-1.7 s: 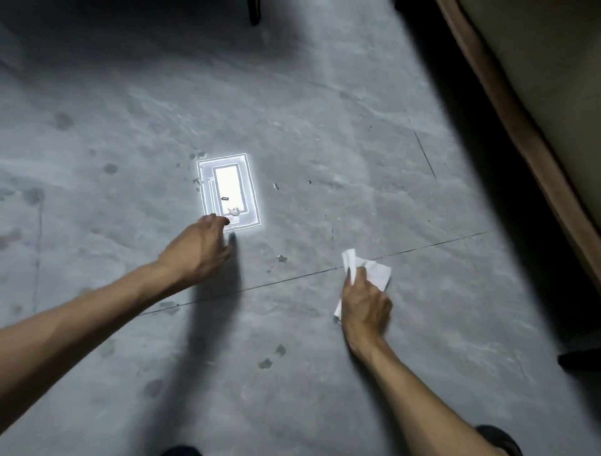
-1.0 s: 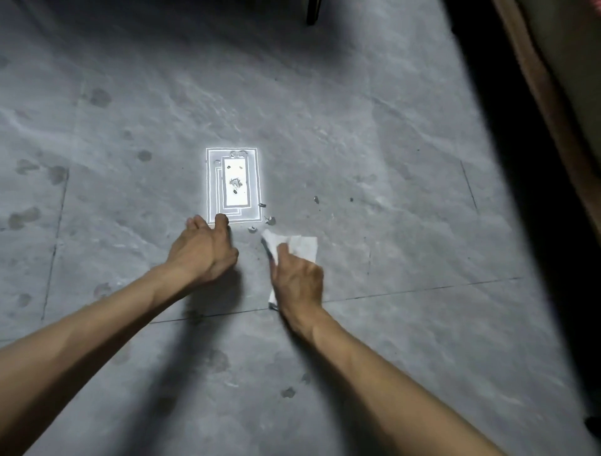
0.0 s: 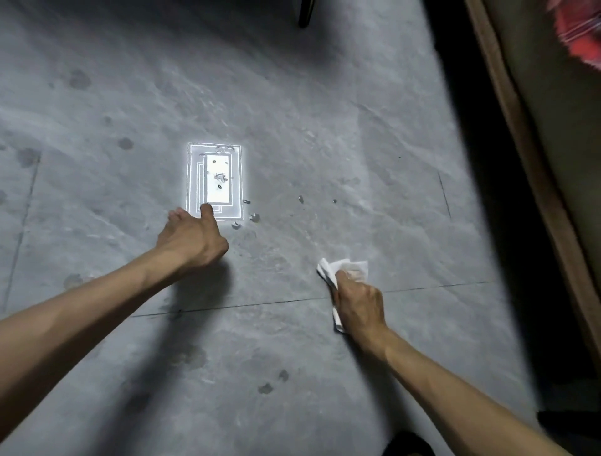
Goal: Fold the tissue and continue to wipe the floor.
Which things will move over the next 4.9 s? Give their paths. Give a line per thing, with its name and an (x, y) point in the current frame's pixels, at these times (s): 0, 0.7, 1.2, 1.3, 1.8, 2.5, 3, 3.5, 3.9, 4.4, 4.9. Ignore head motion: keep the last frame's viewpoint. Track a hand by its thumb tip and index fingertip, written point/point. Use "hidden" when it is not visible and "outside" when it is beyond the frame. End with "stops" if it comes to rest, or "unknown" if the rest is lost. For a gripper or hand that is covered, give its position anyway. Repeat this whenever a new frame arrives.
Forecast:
white paper tissue: (346, 273) (369, 190) (288, 198) (376, 177) (365, 163) (342, 192) (354, 169) (375, 159) (375, 165) (429, 152) (401, 160)
left hand: (211, 236)/(200, 211) (189, 220)/(186, 200) (184, 227)/(182, 207) (182, 229)/(183, 208) (191, 220)/(187, 203) (274, 217)/(275, 195) (271, 215)/(273, 196) (269, 217)/(271, 196) (271, 216)/(273, 198) (284, 210)/(281, 191) (280, 216)/(282, 199)
right hand: (339, 299)/(341, 291) (369, 198)/(370, 200) (311, 231)/(305, 203) (363, 207)/(370, 188) (362, 181)/(369, 173) (344, 223)/(342, 209) (353, 191)/(350, 169) (367, 175)/(372, 168) (378, 178)/(382, 173) (424, 160)/(427, 159) (392, 171)/(395, 167)

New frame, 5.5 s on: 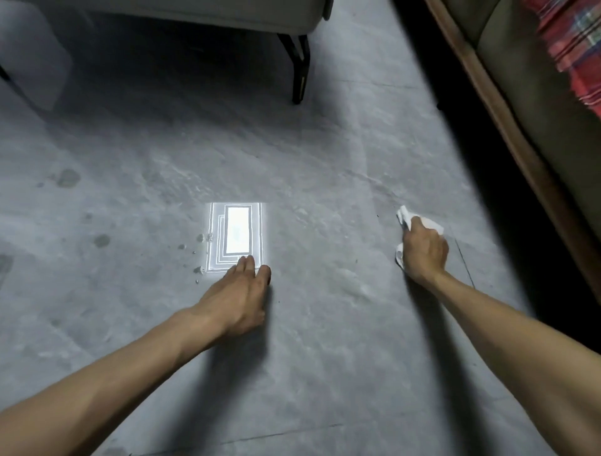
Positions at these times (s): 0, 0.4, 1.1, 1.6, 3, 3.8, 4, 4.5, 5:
white paper tissue: (418, 223) (324, 246) (322, 237) (188, 247) (404, 272) (175, 193) (42, 241) (161, 147) (228, 134)
left hand: (254, 300)/(263, 277) (256, 298)/(261, 282) (122, 275)/(127, 266) (93, 301)/(105, 273) (110, 298)/(116, 272) outside outside outside/(3, 203) (5, 211)/(12, 199)
right hand: (409, 244)/(415, 234) (329, 272)/(329, 264) (316, 255)/(318, 244) (200, 273)/(188, 259) (399, 273)/(406, 278) (161, 202)/(165, 196) (47, 269)/(36, 263) (140, 164)/(145, 161) (218, 138)/(221, 139)

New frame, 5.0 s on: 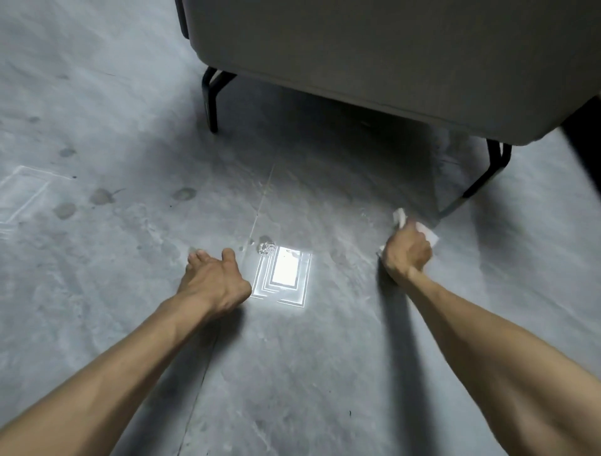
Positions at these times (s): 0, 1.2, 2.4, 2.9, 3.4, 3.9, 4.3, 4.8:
white paper tissue: (416, 229) (414, 237) outside outside (260, 401) outside outside outside
left hand: (225, 283)/(222, 265) (225, 284)/(221, 262) outside outside outside outside outside outside
right hand: (404, 231)/(403, 230) (401, 235)/(401, 238) outside outside (239, 428)/(243, 410) outside outside outside

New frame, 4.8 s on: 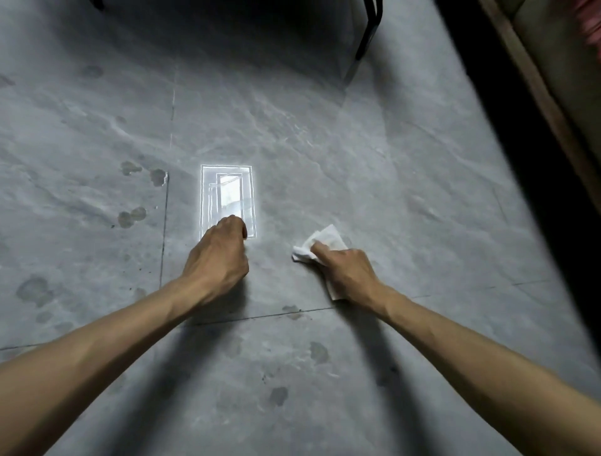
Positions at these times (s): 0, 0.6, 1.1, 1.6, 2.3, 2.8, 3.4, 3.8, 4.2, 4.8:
white paper tissue: (323, 243) (278, 252) (424, 349) (452, 345) (375, 241) (392, 347) (328, 308) (241, 281) (159, 292) (92, 364)
left hand: (234, 243)/(242, 235) (245, 240)/(247, 232) (269, 269)/(269, 263) (248, 279)/(246, 274) (249, 263)/(246, 255) (224, 279)/(226, 271) (87, 291)/(92, 266) (78, 270)/(89, 249) (79, 275)/(88, 252) (55, 304)/(69, 276)
right hand: (316, 266)/(316, 257) (266, 264)/(268, 258) (389, 347)/(390, 342) (441, 344)/(443, 339) (349, 245)/(350, 242) (375, 356)/(380, 351) (316, 307)/(323, 303) (235, 337)/(232, 291) (153, 301)/(150, 298) (88, 394)/(78, 382)

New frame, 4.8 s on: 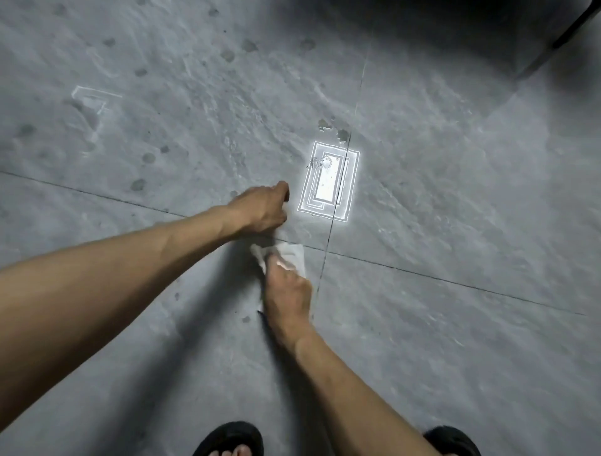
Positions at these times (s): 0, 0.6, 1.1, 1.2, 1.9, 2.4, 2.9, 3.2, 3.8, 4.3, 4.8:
white paper tissue: (285, 260) (273, 273) (341, 309) (252, 281) (215, 226) (217, 197) (262, 203) (354, 142) (314, 152) (344, 180) (283, 104)
left hand: (279, 210)/(285, 195) (235, 229)/(233, 215) (243, 228)/(242, 205) (236, 226)/(236, 213) (178, 197)/(187, 187) (187, 187)/(192, 174) (185, 186)/(192, 181) (231, 155)/(238, 148) (233, 148)/(235, 136) (235, 129)/(242, 121) (241, 121)/(246, 116)
right hand: (279, 278)/(275, 268) (265, 297)/(263, 286) (306, 315)/(311, 305) (239, 303)/(239, 287) (226, 246)/(224, 234) (211, 213)/(213, 214) (274, 212)/(266, 206) (339, 144)/(343, 146) (309, 172)/(303, 163) (320, 196)/(320, 189) (272, 111)/(274, 109)

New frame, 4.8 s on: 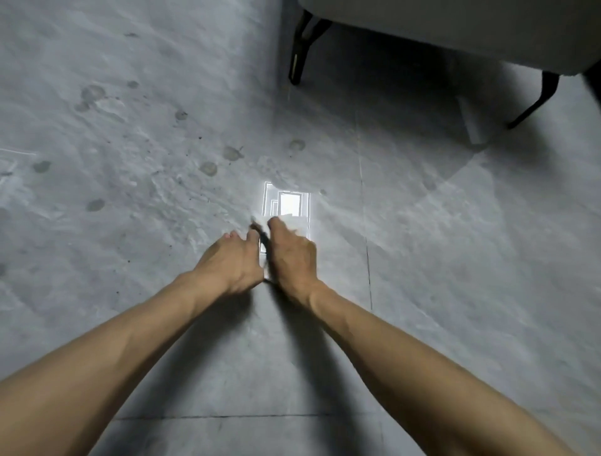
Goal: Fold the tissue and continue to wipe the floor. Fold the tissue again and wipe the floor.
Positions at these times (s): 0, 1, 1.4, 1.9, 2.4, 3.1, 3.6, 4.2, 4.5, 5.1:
white paper tissue: (289, 227) (372, 329) (365, 262) (258, 191) (217, 153) (257, 131) (248, 194) (277, 245) (261, 260) (255, 270)
left hand: (245, 260)/(248, 248) (232, 279)/(240, 260) (193, 265)/(200, 256) (222, 231)/(199, 205) (229, 236)/(202, 206) (228, 237)/(198, 214) (222, 247)/(192, 226) (245, 250)/(260, 262) (214, 266)/(229, 263) (222, 303)/(233, 265)
right hand: (278, 236)/(279, 233) (359, 330)/(367, 307) (336, 291)/(355, 266) (272, 201)/(272, 189) (214, 175)/(212, 164) (265, 147)/(263, 131) (243, 173)/(248, 182) (294, 200)/(270, 203) (282, 228)/(267, 236) (279, 265)/(267, 244)

